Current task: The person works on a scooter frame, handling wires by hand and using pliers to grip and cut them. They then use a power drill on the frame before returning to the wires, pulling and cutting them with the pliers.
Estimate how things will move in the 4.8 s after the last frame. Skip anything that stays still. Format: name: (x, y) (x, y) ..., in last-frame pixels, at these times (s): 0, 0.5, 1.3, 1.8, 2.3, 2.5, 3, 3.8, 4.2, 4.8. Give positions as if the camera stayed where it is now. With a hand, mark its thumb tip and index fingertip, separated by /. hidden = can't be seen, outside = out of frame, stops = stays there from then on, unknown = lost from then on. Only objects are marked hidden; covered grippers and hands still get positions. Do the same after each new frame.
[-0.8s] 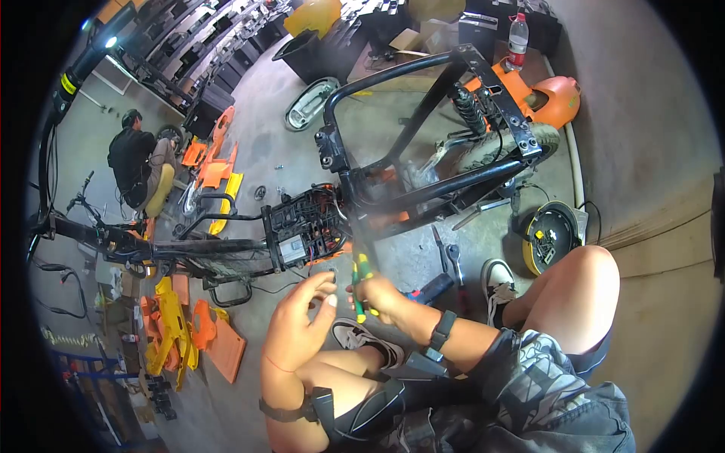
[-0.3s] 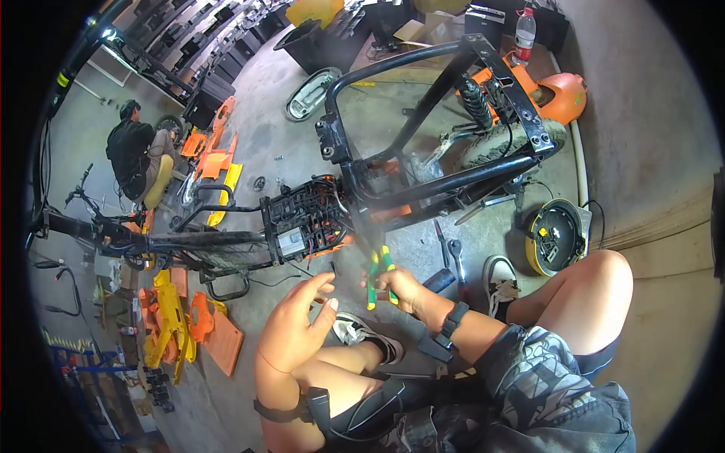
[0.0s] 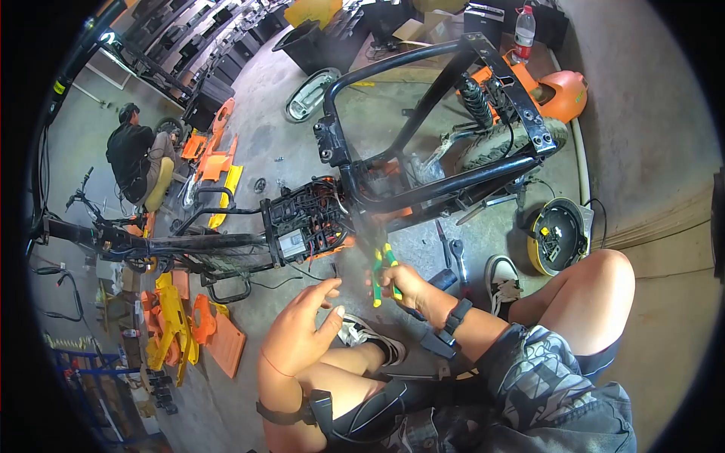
green and yellow pliers: (383, 259) (382, 258) (387, 253) (390, 249) (375, 251) (374, 249) (368, 260) (396, 245) (398, 246) (397, 253)
left hand: (339, 313)/(336, 282) (343, 317)/(339, 286) (350, 320)/(347, 288) (354, 321)/(348, 290) (351, 319)/(349, 289) (350, 318)/(349, 289) (342, 324)/(347, 303) (349, 329)/(342, 306) (353, 327)/(347, 301) (355, 330)/(348, 302)
right hand: (384, 283)/(371, 268) (383, 282)/(372, 269) (386, 274)/(392, 266) (396, 273)/(393, 264) (375, 268)/(362, 258) (370, 267)/(361, 261) (366, 269)/(352, 264) (400, 266)/(399, 251) (404, 270)/(401, 258) (402, 273)/(395, 261)

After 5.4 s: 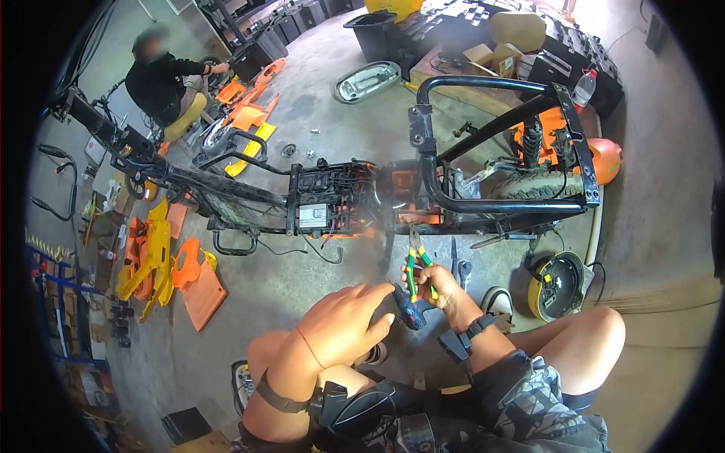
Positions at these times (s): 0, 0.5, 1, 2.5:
green and yellow pliers: (417, 255) (416, 255) (411, 259) (391, 251)
right hand: (420, 282)/(408, 261) (422, 278)/(407, 257) (408, 278)/(402, 263) (396, 278)/(381, 250)

